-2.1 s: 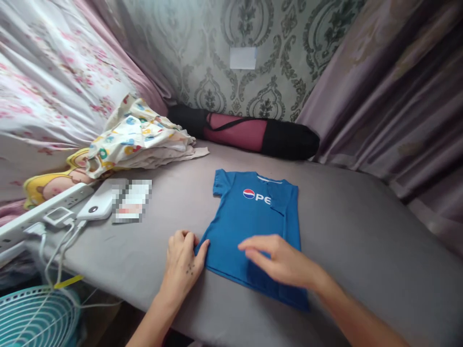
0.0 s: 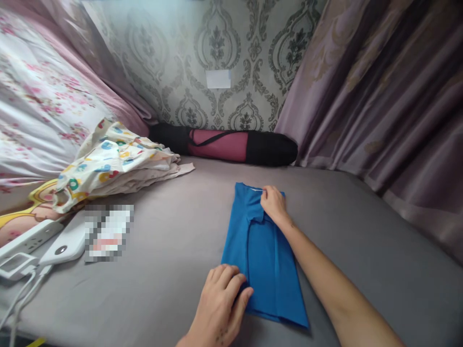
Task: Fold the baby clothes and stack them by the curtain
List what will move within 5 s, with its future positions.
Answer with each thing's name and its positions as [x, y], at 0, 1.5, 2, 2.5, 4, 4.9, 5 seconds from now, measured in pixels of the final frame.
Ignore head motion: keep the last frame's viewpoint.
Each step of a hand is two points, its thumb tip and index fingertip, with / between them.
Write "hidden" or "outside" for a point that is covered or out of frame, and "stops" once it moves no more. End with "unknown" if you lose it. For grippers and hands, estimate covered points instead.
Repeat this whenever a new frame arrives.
left hand: [247, 288]/[250, 283] [207, 277]/[213, 259] [207, 277]/[213, 260] [214, 276]/[216, 261] [229, 295]/[241, 286] [228, 302]/[238, 287] [227, 296]/[238, 283]
right hand: [264, 193]/[261, 188] [218, 253]/[213, 233] outside [261, 196]/[262, 199] [247, 217]/[242, 205] outside/[232, 326] [276, 297]/[260, 265]

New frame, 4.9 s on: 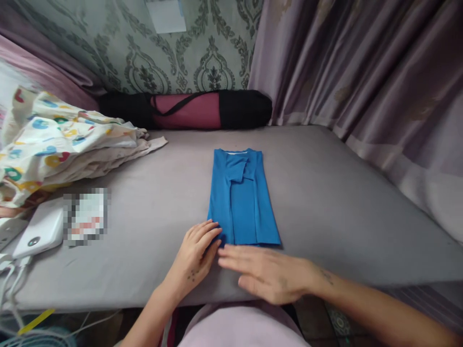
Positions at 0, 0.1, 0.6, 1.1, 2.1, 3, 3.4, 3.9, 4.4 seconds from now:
blue Pepsi T-shirt: [242, 198] [242, 198] [242, 198] [242, 196] [240, 178] stops
left hand: [216, 242]/[223, 230] [215, 238]/[223, 228] [226, 251]/[236, 232] [217, 246]/[230, 237] [222, 186]/[220, 175] [227, 203]/[230, 190] [210, 196]/[213, 185] [201, 194]/[207, 183] [219, 204]/[221, 188]
right hand: [241, 277]/[219, 255] [254, 229]/[240, 210] [259, 259]/[246, 231] [273, 244]/[262, 233] [261, 184]/[258, 180] [249, 203]/[246, 187] [229, 200]/[221, 183] [215, 198]/[208, 185] [227, 205]/[223, 188]

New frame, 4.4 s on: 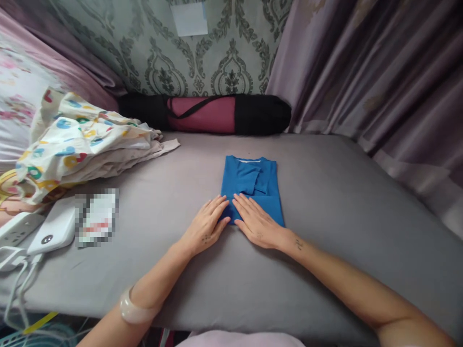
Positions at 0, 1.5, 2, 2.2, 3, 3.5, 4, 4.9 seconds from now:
blue Pepsi T-shirt: [252, 191] [252, 192] [252, 202] [254, 218] [251, 194] stops
left hand: [227, 220]/[230, 202] [222, 217]/[235, 208] [215, 228]/[236, 218] [210, 245]/[237, 237] [227, 179]/[229, 181] [225, 178]/[223, 177] [237, 194]/[236, 182] [234, 194]/[231, 182]
right hand: [235, 222]/[232, 201] [280, 222]/[268, 212] [292, 237]/[271, 220] [301, 258]/[274, 238] [275, 180]/[275, 185] [275, 180]/[278, 183] [239, 190]/[236, 180] [272, 183]/[274, 174]

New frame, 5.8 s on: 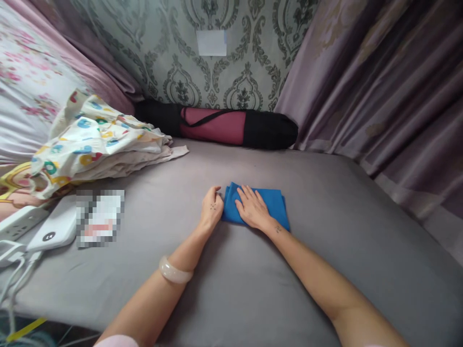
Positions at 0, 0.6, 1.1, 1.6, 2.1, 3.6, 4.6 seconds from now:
blue Pepsi T-shirt: [257, 206] [257, 206] [257, 206] [258, 208] [259, 206] [254, 195] [255, 195]
left hand: [216, 194]/[222, 187] [214, 190]/[220, 186] [222, 192]/[221, 193] [232, 190]/[226, 194] [234, 187]/[231, 189] [244, 202]/[249, 199] [216, 208]/[222, 212]
right hand: [236, 201]/[237, 189] [218, 203]/[222, 190] [261, 184]/[255, 180] [277, 192]/[282, 202] [278, 195]/[279, 193] [263, 184]/[260, 174] [237, 189]/[238, 179]

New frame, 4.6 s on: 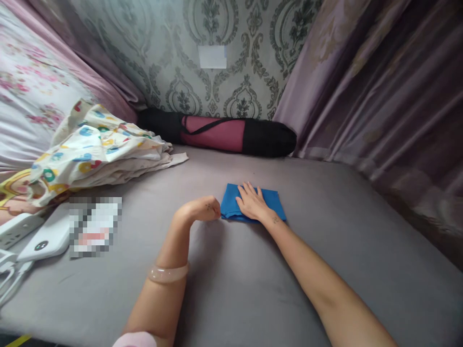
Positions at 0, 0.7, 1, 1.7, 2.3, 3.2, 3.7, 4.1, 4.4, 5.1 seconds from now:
blue Pepsi T-shirt: [253, 203] [253, 206] [253, 206] [251, 205] [253, 205] [374, 202] [378, 202] [382, 202] stops
left hand: [214, 217]/[219, 221] [208, 203]/[213, 203] [224, 200]/[224, 201] [228, 199]/[223, 207] [233, 203]/[225, 204] [256, 222]/[251, 205] [256, 223]/[251, 206] [256, 222]/[251, 206] [258, 222]/[252, 206] [262, 219]/[256, 206]
right hand: [236, 197]/[237, 186] [225, 198]/[228, 186] [240, 200]/[243, 191] [272, 203]/[275, 207] [269, 205]/[269, 200] [382, 206]/[382, 198] [397, 205]/[400, 199] [367, 197]/[373, 197] [366, 195]/[372, 196] [341, 194]/[342, 191]

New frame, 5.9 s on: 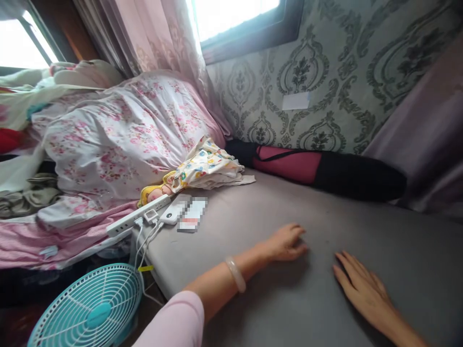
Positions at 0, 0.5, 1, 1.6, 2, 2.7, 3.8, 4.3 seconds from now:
white baby shirt with colorful print: [203, 165] [207, 161] [217, 161] [233, 160] [297, 179] [395, 228] [436, 285] [370, 284]
left hand: [308, 249]/[308, 232] [193, 174]/[192, 170] unknown
right hand: [337, 270]/[332, 255] [334, 270]/[333, 257] [333, 272]/[332, 257] [332, 271]/[330, 257] [345, 265]/[337, 249] [372, 280]/[363, 257] unknown

